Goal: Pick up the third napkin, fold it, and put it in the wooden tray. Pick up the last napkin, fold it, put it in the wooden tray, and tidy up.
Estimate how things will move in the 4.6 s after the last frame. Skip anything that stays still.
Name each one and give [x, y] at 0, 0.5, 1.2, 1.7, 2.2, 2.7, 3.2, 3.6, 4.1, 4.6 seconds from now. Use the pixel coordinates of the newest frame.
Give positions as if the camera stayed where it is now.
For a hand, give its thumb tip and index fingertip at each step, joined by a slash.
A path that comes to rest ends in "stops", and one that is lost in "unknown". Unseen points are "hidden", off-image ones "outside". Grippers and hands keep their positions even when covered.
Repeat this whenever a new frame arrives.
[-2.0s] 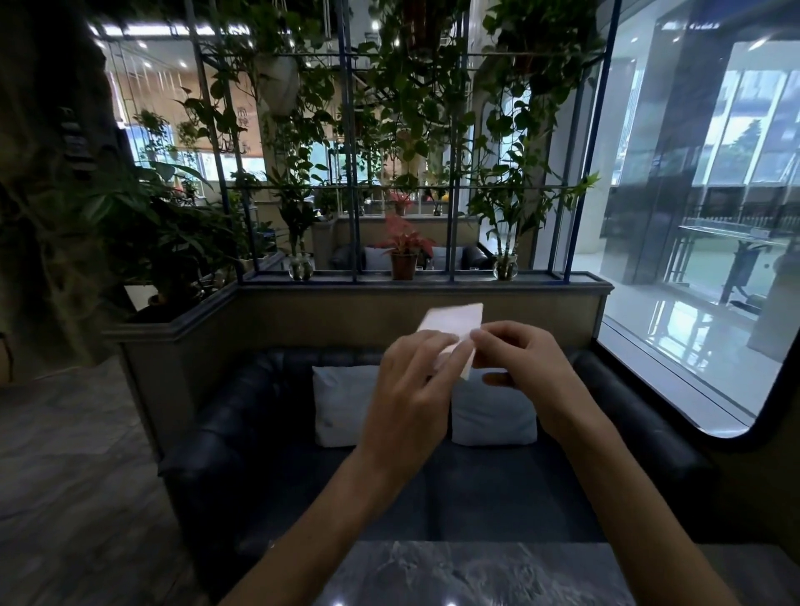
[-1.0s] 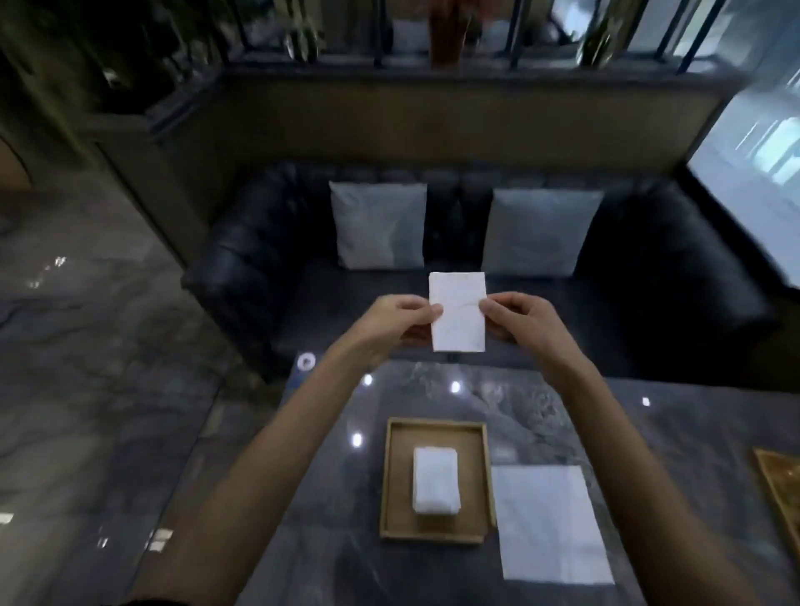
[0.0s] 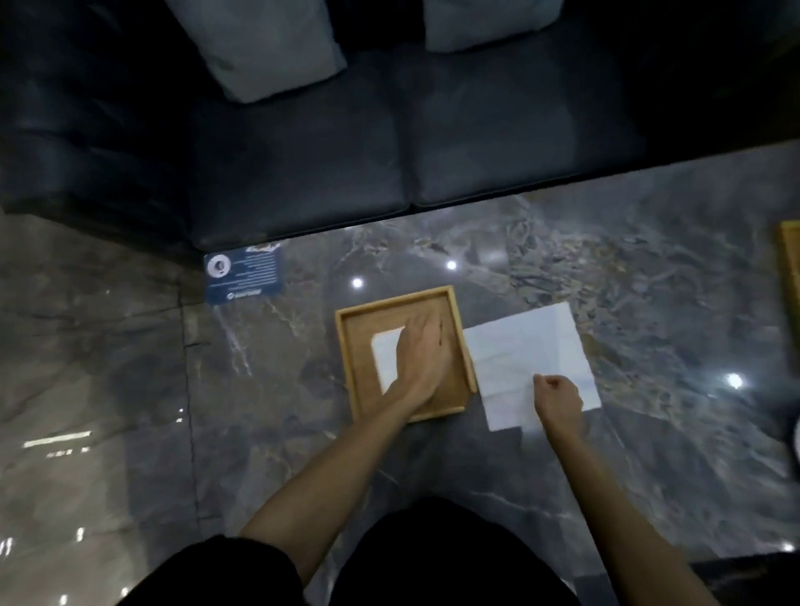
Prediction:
white paper napkin: [530, 364] [544, 371] [538, 366] outside hidden hidden hidden hidden hidden hidden
left hand: [436, 329]/[438, 332] [520, 336]/[508, 327] [515, 340]/[509, 341] unknown
right hand: [539, 377]/[534, 388] [578, 405]/[570, 413] [580, 376]/[580, 378] unknown

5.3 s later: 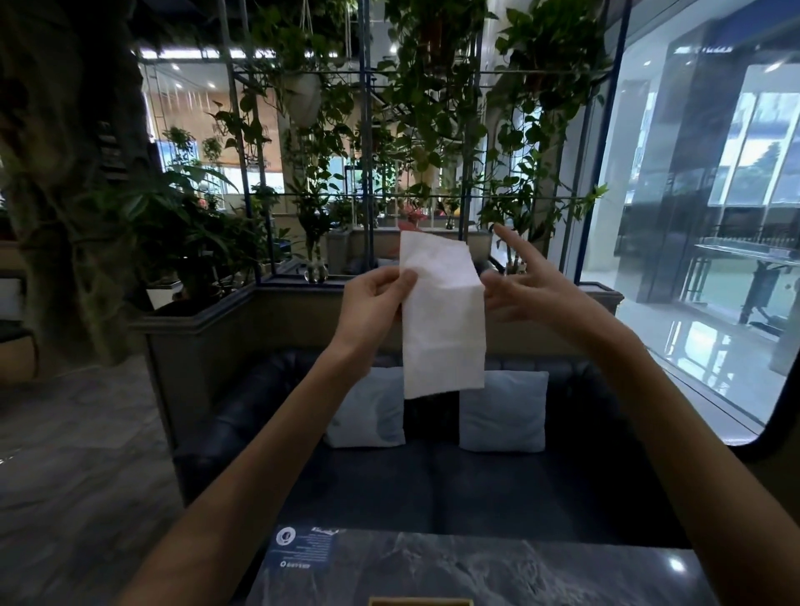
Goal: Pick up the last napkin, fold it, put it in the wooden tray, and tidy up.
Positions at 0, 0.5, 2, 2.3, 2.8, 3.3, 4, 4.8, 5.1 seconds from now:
white paper napkin: [442, 314] [445, 331] [467, 314] [460, 304] [457, 310] [447, 317] [472, 323] [432, 434] [417, 585]
left hand: [413, 272]/[422, 273] [421, 286]/[408, 259] [443, 313]/[422, 257] [436, 295]/[430, 253] [429, 299]/[436, 278] [419, 288]/[423, 301] [446, 351]/[463, 326] [419, 442]/[416, 441] outside
right hand: [483, 277]/[495, 226] [475, 278]/[468, 262] [496, 257]/[492, 245] [489, 269]/[479, 242] [478, 295]/[475, 277] [476, 296]/[474, 302] [491, 318]/[482, 328] [449, 439]/[447, 437] outside

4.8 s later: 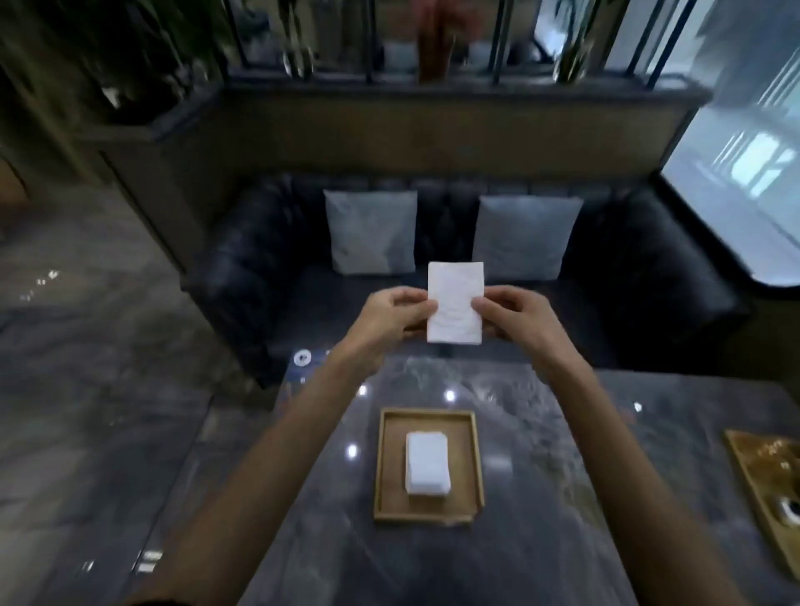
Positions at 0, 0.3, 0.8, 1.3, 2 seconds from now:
white paper napkin: [455, 302] [427, 432] [424, 438] [430, 427] [430, 427]
square wooden tray: [429, 465] [429, 465] [429, 465] [427, 436] [435, 424]
left hand: [436, 304]/[432, 300] [415, 448]/[415, 443] [411, 459]/[409, 458] [386, 471]/[376, 468] [389, 459]/[387, 456]
right hand: [475, 301]/[471, 297] [446, 443]/[447, 442] [438, 460]/[444, 461] [477, 467]/[485, 470] [480, 470]/[487, 472]

